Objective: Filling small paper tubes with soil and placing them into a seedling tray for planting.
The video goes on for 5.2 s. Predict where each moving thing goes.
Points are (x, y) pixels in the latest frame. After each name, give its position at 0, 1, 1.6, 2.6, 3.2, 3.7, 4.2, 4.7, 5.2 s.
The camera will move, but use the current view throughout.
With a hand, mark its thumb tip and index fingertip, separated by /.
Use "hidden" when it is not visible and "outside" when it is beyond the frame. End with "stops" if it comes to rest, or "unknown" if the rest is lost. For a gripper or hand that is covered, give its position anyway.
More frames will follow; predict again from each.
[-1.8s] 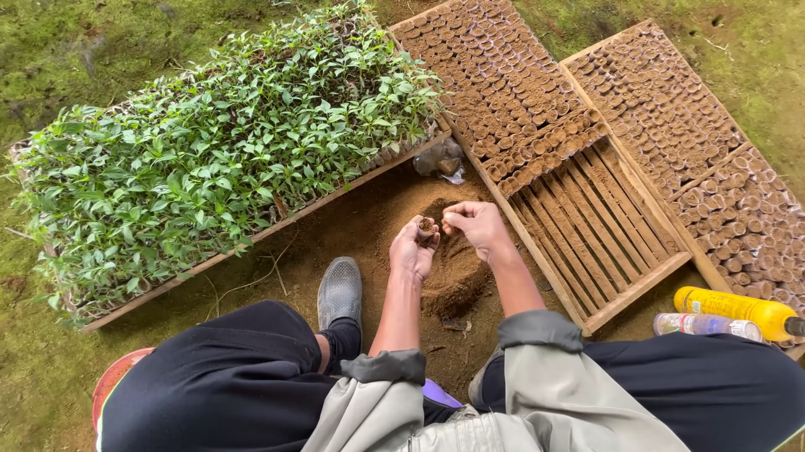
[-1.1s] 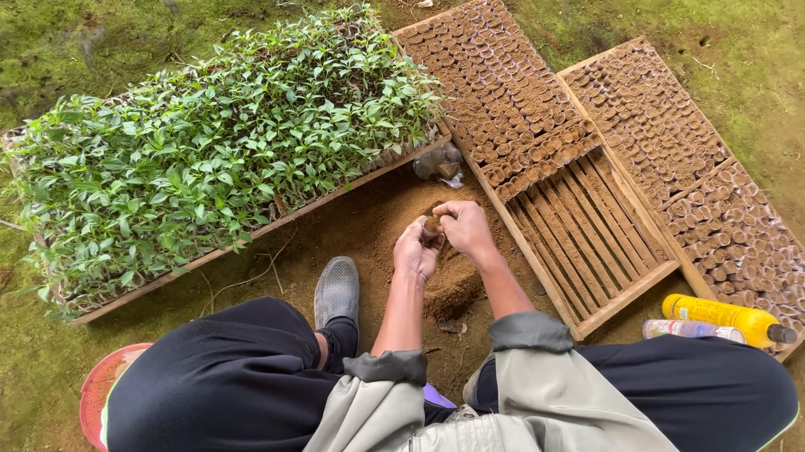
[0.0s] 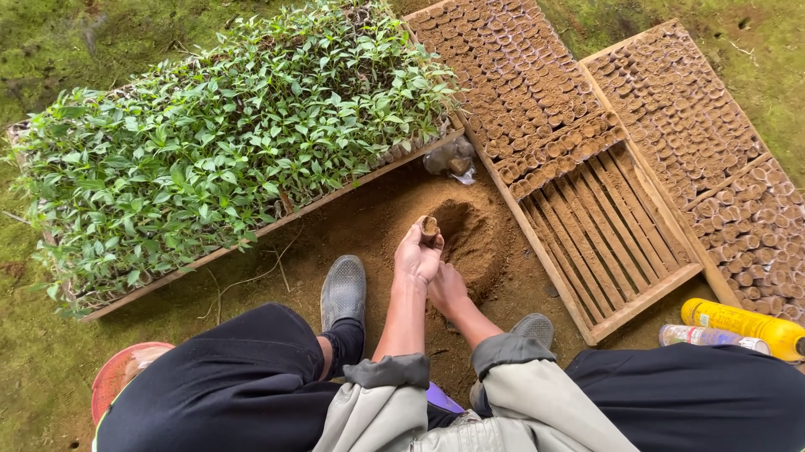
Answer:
small paper tube: (429, 230) (434, 227) (437, 230) (430, 234) (435, 230) (445, 233) (502, 235) (550, 214) (540, 214)
left hand: (412, 225)/(422, 219) (420, 221)/(427, 216) (422, 222)/(431, 216) (413, 228)/(424, 224) (418, 222)/(428, 217) (427, 226)/(441, 221) (494, 223)/(500, 222) (527, 224)/(514, 221) (527, 222)/(517, 221)
right hand: (434, 284)/(432, 281) (444, 217)/(445, 210) (438, 219)/(448, 214) (446, 261)/(442, 257) (440, 218)/(447, 211) (449, 228)/(460, 221) (511, 227)/(512, 223) (549, 213)/(549, 210) (541, 211)/(541, 209)

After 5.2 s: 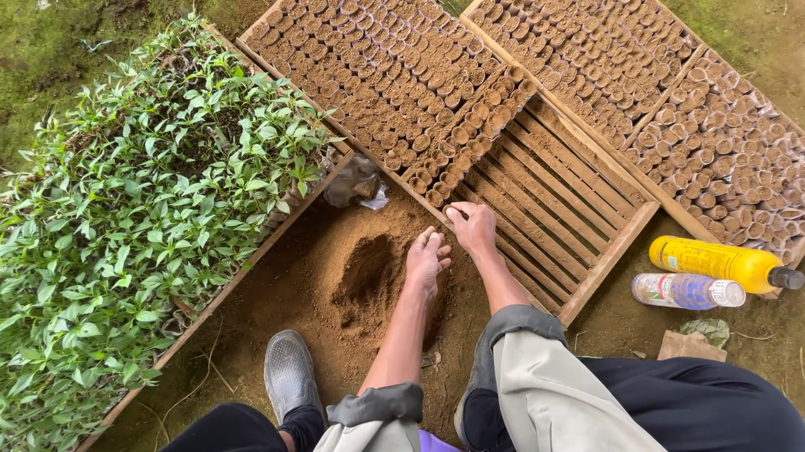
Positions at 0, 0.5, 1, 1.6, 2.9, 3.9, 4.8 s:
small paper tube: hidden hidden hidden (358, 228) (359, 294) (357, 298) (355, 289)
left hand: (435, 233)/(430, 228) (405, 254)/(404, 251) (353, 278)/(368, 281) (339, 286)/(345, 281) (347, 285)/(352, 291) (348, 290)/(355, 292) (356, 292)/(349, 287)
right hand: (450, 211)/(451, 206) (447, 212)/(449, 204) (378, 232)/(381, 226) (363, 229)/(361, 227) (358, 299)/(362, 285) (351, 304)/(356, 298) (362, 295)/(357, 291)

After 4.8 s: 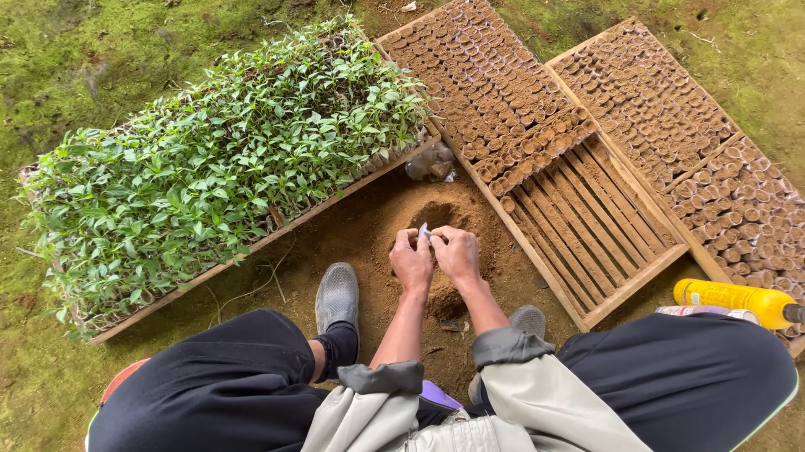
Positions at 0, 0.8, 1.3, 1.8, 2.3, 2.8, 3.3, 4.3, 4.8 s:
small paper tube: (425, 234) (419, 235) (410, 233) (406, 232) (407, 229) (413, 230) (416, 229) (418, 237) (417, 239)
left hand: (425, 237)/(420, 232) (417, 239)/(420, 240) (407, 235)/(410, 237) (401, 234)/(404, 236) (408, 231)/(412, 235) (412, 230)/(417, 232) (416, 230)/(419, 231) (407, 226)/(408, 228) (403, 232)/(405, 235)
right hand: (432, 238)/(428, 235) (427, 234)/(433, 230) (416, 271)/(418, 256) (424, 244)/(424, 238) (419, 229)/(416, 222) (425, 228)/(429, 234) (420, 231)/(427, 230) (422, 237)/(429, 235) (428, 230)/(427, 226)

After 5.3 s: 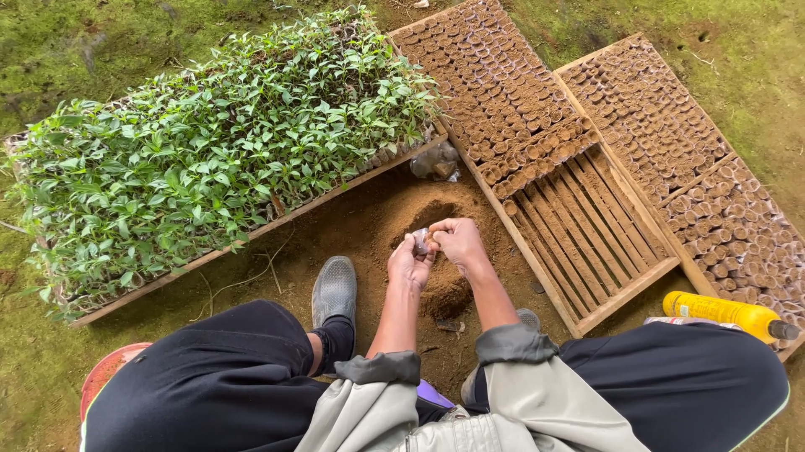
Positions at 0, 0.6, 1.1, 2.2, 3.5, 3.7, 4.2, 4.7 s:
left hand: (406, 234)/(408, 238) (406, 234)/(409, 239) (407, 234)/(409, 239) (402, 221)/(410, 217) (405, 224)/(411, 223) (405, 225)/(412, 223) (407, 224)/(414, 224) (406, 226)/(408, 221)
right hand: (437, 236)/(430, 227) (438, 236)/(427, 225) (424, 243)/(424, 240) (430, 280)/(428, 277) (437, 219)/(431, 212) (437, 222)/(428, 215) (427, 236)/(423, 233) (439, 231)/(440, 226)

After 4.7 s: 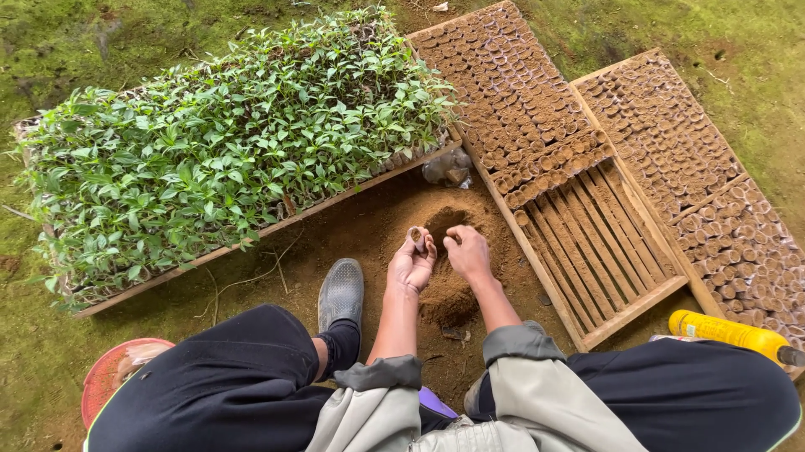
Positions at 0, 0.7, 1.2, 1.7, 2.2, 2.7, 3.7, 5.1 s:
right hand: (446, 242)/(447, 236) (425, 291)/(432, 282) (452, 236)/(451, 233) (438, 222)/(433, 215) (439, 223)/(432, 214) (439, 240)/(421, 235) (431, 247)/(424, 232) (431, 234)/(435, 241)

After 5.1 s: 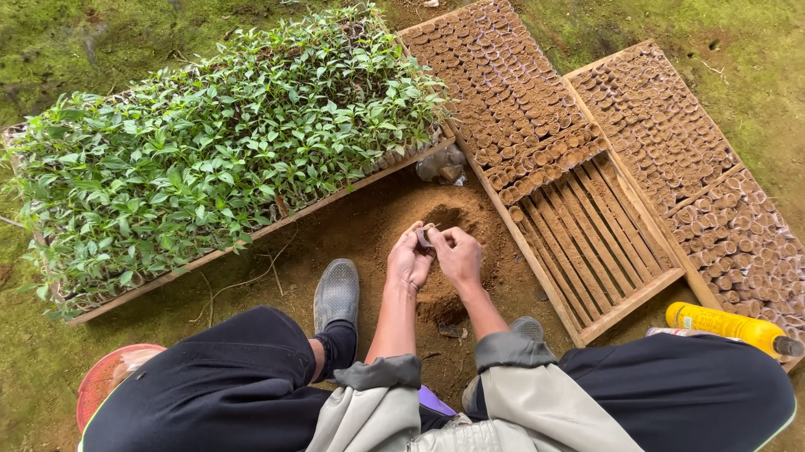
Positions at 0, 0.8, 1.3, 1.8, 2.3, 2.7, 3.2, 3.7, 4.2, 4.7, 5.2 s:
right hand: (429, 233)/(433, 241) (441, 225)/(441, 226) (431, 276)/(434, 253) (438, 274)/(435, 272) (434, 217)/(429, 207) (433, 224)/(426, 213) (434, 238)/(429, 235) (439, 245)/(431, 242) (431, 243)/(429, 239) (429, 241)/(427, 232) (443, 225)/(442, 223)

